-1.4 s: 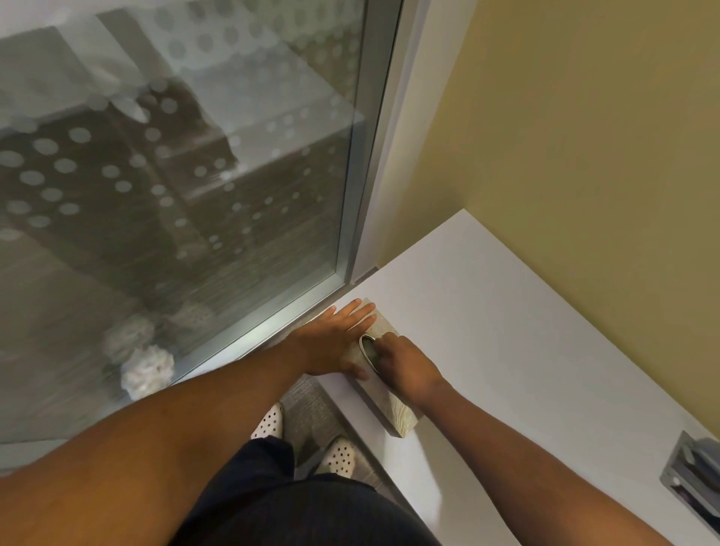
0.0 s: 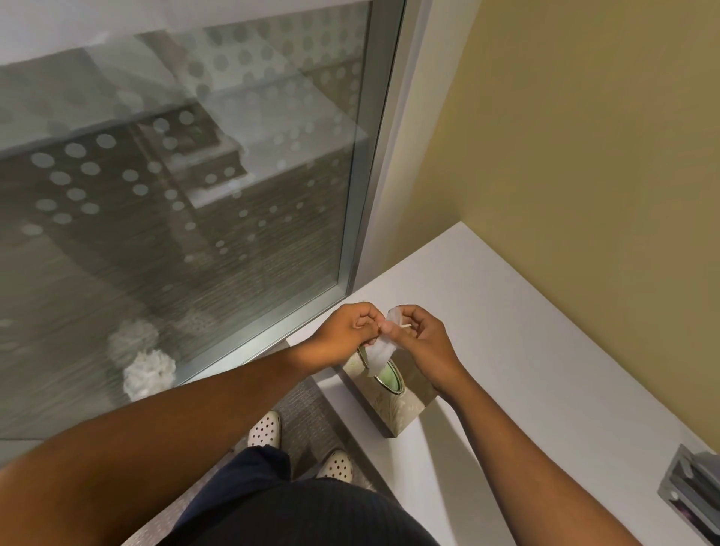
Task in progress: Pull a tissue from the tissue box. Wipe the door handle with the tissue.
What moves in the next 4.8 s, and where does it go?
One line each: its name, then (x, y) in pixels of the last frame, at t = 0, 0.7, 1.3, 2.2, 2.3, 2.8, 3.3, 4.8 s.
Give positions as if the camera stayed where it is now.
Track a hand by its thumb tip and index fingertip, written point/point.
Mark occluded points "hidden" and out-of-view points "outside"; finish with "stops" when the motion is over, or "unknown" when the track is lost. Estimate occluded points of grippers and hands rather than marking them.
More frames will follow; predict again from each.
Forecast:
white paper tissue: (382, 346) (366, 336) (349, 334) (292, 324) (272, 328) (60, 401) outside hidden
left hand: (375, 327)/(382, 329) (359, 314)/(364, 317) (350, 303)/(355, 313) (272, 315)/(262, 321) (245, 326)/(236, 323) outside/(14, 402) outside unknown
right hand: (384, 326)/(387, 317) (385, 314)/(380, 319) (362, 324)/(365, 334) (317, 296)/(309, 301) (289, 298)/(288, 300) (82, 345)/(83, 348) outside outside

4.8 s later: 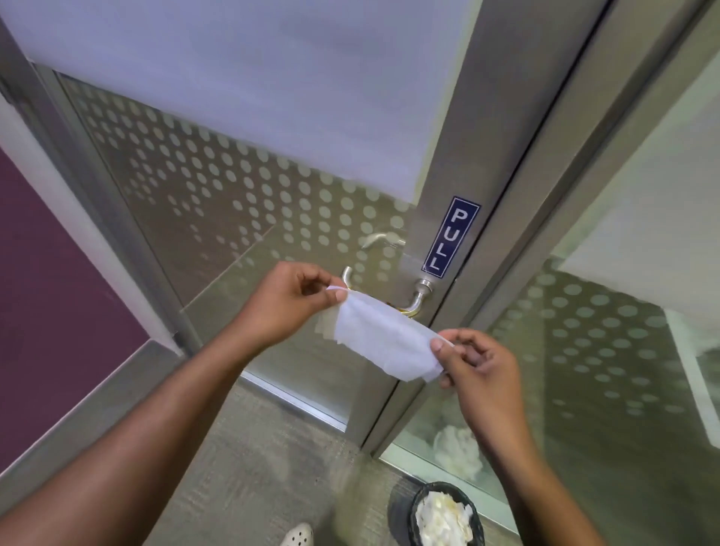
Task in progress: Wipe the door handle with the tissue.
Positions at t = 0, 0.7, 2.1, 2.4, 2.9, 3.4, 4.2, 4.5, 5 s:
white paper tissue: (386, 335) (374, 302) (364, 304) (364, 304) (391, 314) (384, 301) (400, 311) stops
left hand: (346, 291)/(344, 289) (341, 264)/(337, 253) (399, 195)/(399, 132) (400, 196)/(400, 134) stops
right hand: (435, 340)/(435, 339) (421, 306)/(422, 314) (374, 311)/(367, 292) (368, 308)/(363, 291) (399, 323)/(392, 307) (368, 311)/(360, 289) (412, 309)/(413, 303) (420, 302)/(422, 294) (422, 304)/(425, 302)

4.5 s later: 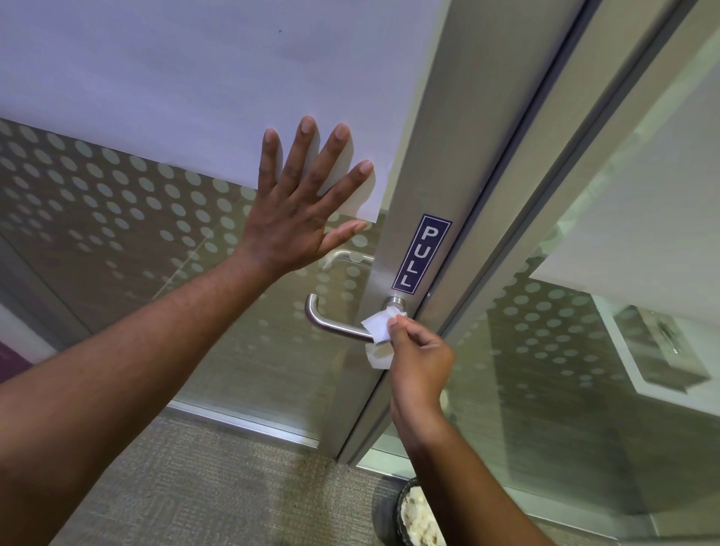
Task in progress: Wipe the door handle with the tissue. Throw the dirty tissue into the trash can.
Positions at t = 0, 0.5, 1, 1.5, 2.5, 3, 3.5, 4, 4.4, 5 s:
white paper tissue: (380, 332) (378, 335) (340, 344) (330, 342) (319, 341) (369, 348) (377, 372) (498, 402) (591, 428) (697, 481)
left hand: (361, 216)/(358, 153) (362, 218)/(359, 155) (364, 219)/(359, 152) (363, 217)/(358, 155) (362, 219)/(359, 156) (361, 214)/(355, 150) (366, 224)/(357, 165) (478, 412)/(479, 397) (557, 429)/(553, 410) (663, 477)/(703, 464)
right hand: (394, 321)/(397, 314) (397, 323)/(398, 319) (350, 354)/(343, 334) (329, 345)/(321, 327) (324, 339)/(322, 326) (385, 343)/(372, 330) (397, 360)/(384, 350) (547, 387)/(507, 358) (657, 432)/(658, 424) (694, 495)/(685, 469)

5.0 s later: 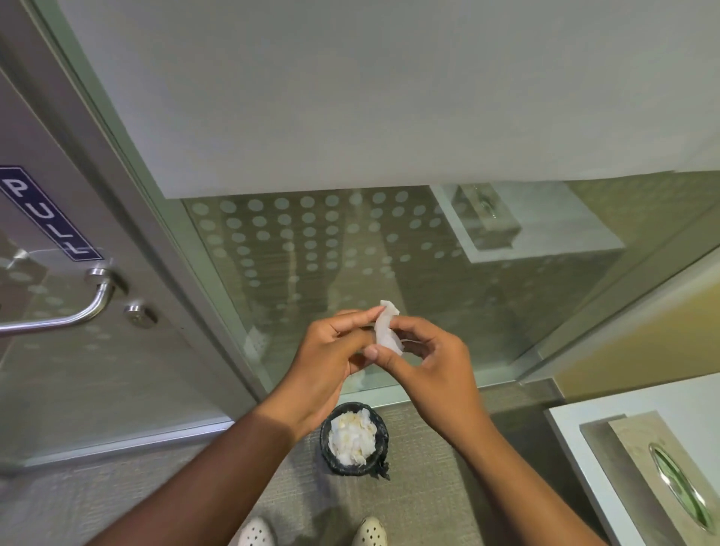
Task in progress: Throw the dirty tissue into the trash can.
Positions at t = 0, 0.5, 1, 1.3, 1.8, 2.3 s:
white paper tissue: (387, 330) (390, 330) (378, 329) (385, 328) (386, 385) hidden
left hand: (372, 338)/(392, 314) (380, 333)/(380, 320) (373, 325)/(373, 310) (378, 334)/(380, 315) (382, 399)/(383, 393) (349, 420)/(356, 412)
right hand: (372, 345)/(378, 324) (413, 328)/(404, 320) (388, 325)/(383, 313) (384, 336)/(384, 319) (385, 386)/(386, 386) (368, 424)/(366, 420)

